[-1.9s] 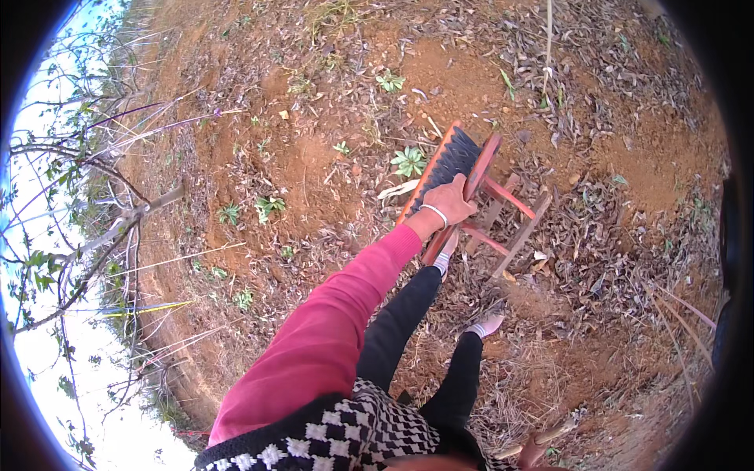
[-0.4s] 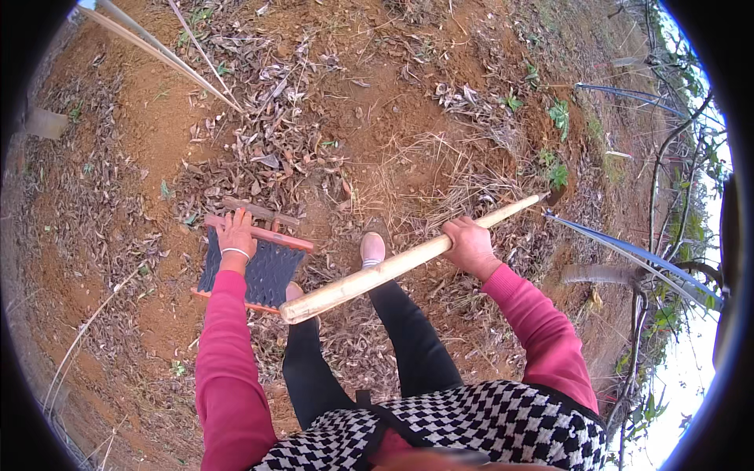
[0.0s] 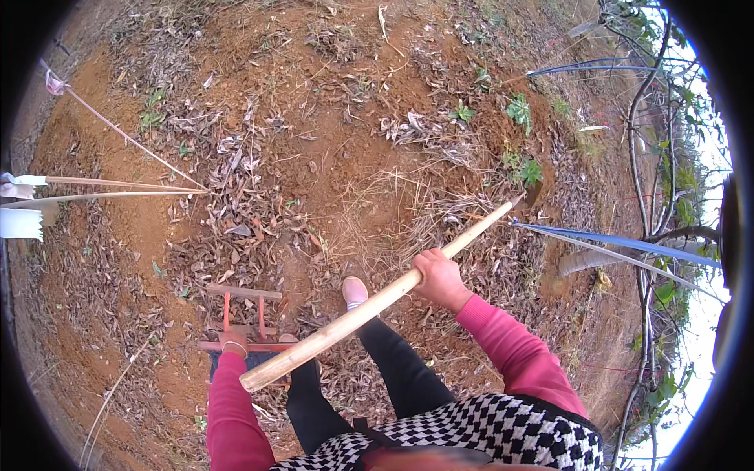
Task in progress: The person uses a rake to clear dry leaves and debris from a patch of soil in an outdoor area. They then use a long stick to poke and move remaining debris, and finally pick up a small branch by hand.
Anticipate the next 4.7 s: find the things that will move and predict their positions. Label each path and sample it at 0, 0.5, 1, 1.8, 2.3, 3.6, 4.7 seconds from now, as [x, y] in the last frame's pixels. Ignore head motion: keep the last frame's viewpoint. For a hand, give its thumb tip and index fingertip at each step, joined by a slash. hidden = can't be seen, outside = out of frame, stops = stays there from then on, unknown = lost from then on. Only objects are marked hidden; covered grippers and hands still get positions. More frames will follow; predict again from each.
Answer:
red folding stool with black woven seat: [250, 338] [242, 332] [261, 302] [281, 202] [345, 40] [373, 13] [373, 13]
hoe with long wooden handle: [418, 276] [445, 250] [453, 198] [462, 106] [472, 65] [458, 28] [445, 72]
left hand: [243, 339]/[238, 336] [239, 345]/[228, 342] [244, 322]/[228, 302] [254, 207]/[247, 183] [326, 28]/[332, 31] [474, 8]/[481, 5] outside
right hand: [413, 280]/[418, 269] [434, 258]/[443, 244] [450, 200]/[458, 190] [471, 107]/[474, 101] [479, 69]/[482, 63] [465, 62]/[471, 61] [425, 64]/[422, 66]

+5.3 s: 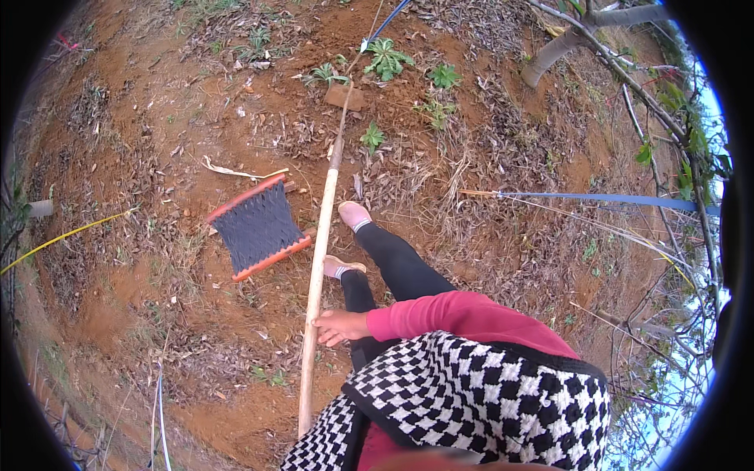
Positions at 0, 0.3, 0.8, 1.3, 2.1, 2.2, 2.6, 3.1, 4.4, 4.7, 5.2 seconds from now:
hoe with long wooden handle: [322, 241] [315, 235] [331, 244] [325, 239] [312, 210] [311, 207] [314, 189] [299, 208] [263, 229] [251, 154] [274, 224]
left hand: [317, 409]/[305, 402] [321, 407]/[312, 403] [345, 396]/[347, 392] [335, 392]/[341, 385] [316, 395]/[315, 380] [307, 395]/[307, 381] [298, 384]/[295, 376] [304, 381]/[299, 375] [307, 380]/[302, 374] [300, 306]/[296, 312] [322, 394]/[314, 392]
right hand: [315, 323]/[314, 328] [319, 290]/[319, 298] [318, 246]/[323, 249] [314, 229]/[319, 234] [310, 212]/[315, 218] [310, 207]/[315, 213] [309, 188]/[314, 195] [290, 208]/[296, 212] [258, 256]/[270, 251] [245, 173]/[256, 170] [268, 256]/[280, 250]

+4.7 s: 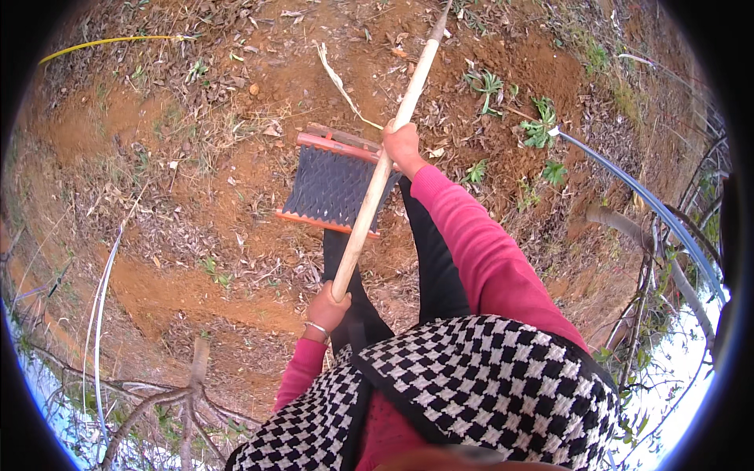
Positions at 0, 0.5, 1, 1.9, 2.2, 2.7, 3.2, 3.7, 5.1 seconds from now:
hoe with long wooden handle: [401, 125] [363, 202] [361, 99] [327, 185] [321, 197] [334, 153] [326, 180] [329, 168] [327, 156]
left hand: [346, 300]/[335, 297] [321, 376]/[311, 367] [354, 273]/[347, 273] [328, 356]/[324, 348] [319, 373]/[315, 365] [324, 319]/[320, 310] [317, 357]/[311, 349] [320, 331]/[318, 322] [327, 346]/[319, 340]
right hand: [379, 136]/[388, 140] [340, 231]/[353, 231] [345, 89]/[361, 91] [315, 210]/[330, 209] [306, 235]/[320, 231] [323, 163]/[338, 164] [310, 208]/[325, 208] [318, 181]/[333, 182] [310, 195]/[322, 193]

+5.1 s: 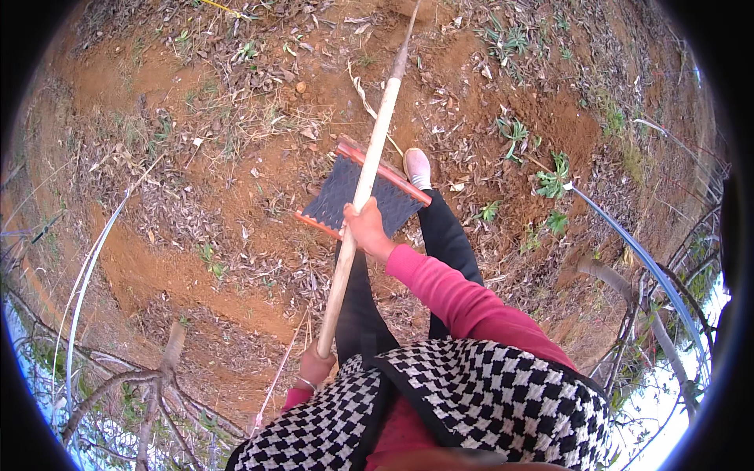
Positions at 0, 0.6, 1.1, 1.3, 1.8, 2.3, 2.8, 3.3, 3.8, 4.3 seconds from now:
hoe with long wooden handle: [369, 171] [348, 150] [317, 177] [373, 122] [409, 120] [408, 115] [387, 156] [406, 140] [444, 122] [454, 108]
left hand: [332, 354]/[324, 347] [324, 328]/[320, 321] [304, 371]/[294, 367] [335, 309]/[323, 307] [363, 318]/[355, 315] [358, 284]/[353, 278] [327, 338]/[321, 328] [341, 319]/[333, 311] [383, 289]/[379, 280] [395, 261]/[394, 252]
right hand: [346, 205]/[357, 205] [328, 173]/[344, 174] [296, 231]/[305, 230] [351, 138]/[354, 142] [393, 128]/[395, 138] [391, 120]/[398, 127] [367, 173]/[374, 180] [385, 159]/[393, 163] [424, 130]/[432, 136] [441, 109]/[451, 116]

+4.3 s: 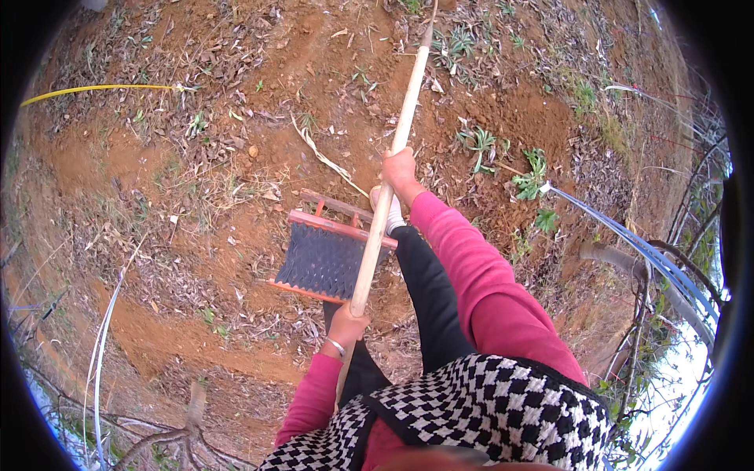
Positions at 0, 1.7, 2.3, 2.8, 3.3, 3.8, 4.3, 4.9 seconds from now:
hoe with long wooden handle: [398, 144] [409, 141] [385, 232] [404, 207] [409, 241] [444, 184] [383, 229] [399, 210]
left hand: [368, 314]/[366, 304] [351, 307]/[343, 301] [321, 393]/[312, 388] [316, 366]/[309, 362] [327, 405]/[321, 398] [361, 347]/[352, 340] [323, 407]/[317, 399] [334, 371]/[327, 365]
right hand: [387, 147]/[400, 151] [392, 149]/[398, 152] [361, 262]/[367, 263] [384, 216]/[385, 217] [386, 260]/[394, 262] [426, 187]/[427, 192] [360, 266]/[371, 267] [384, 221]/[394, 222]

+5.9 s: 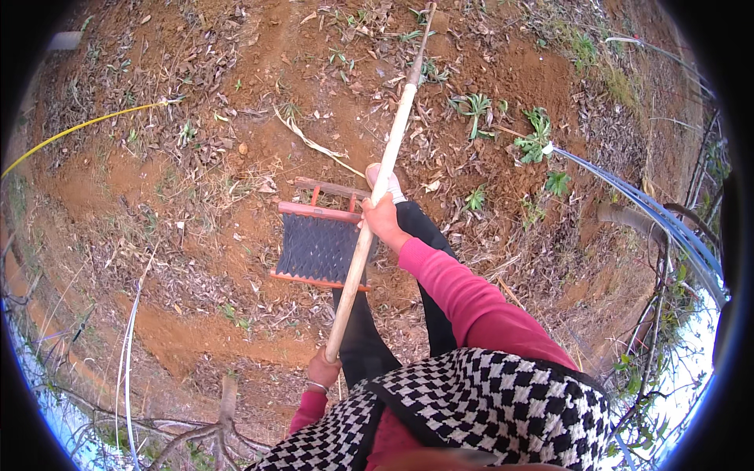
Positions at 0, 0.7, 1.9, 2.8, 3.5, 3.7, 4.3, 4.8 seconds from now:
hoe with long wooden handle: [382, 184] [370, 193] [356, 261] [337, 316] outside outside hidden outside
left hand: [338, 359]/[332, 352] [335, 369]/[328, 363] [291, 382]/[275, 375] [212, 430]/[207, 412] unknown
right hand: [363, 199]/[374, 201] [352, 211]/[364, 212] [422, 272]/[423, 275] [434, 290]/[434, 295] [427, 197]/[470, 151] [442, 128]/[458, 100] [493, 36]/[525, 34] outside

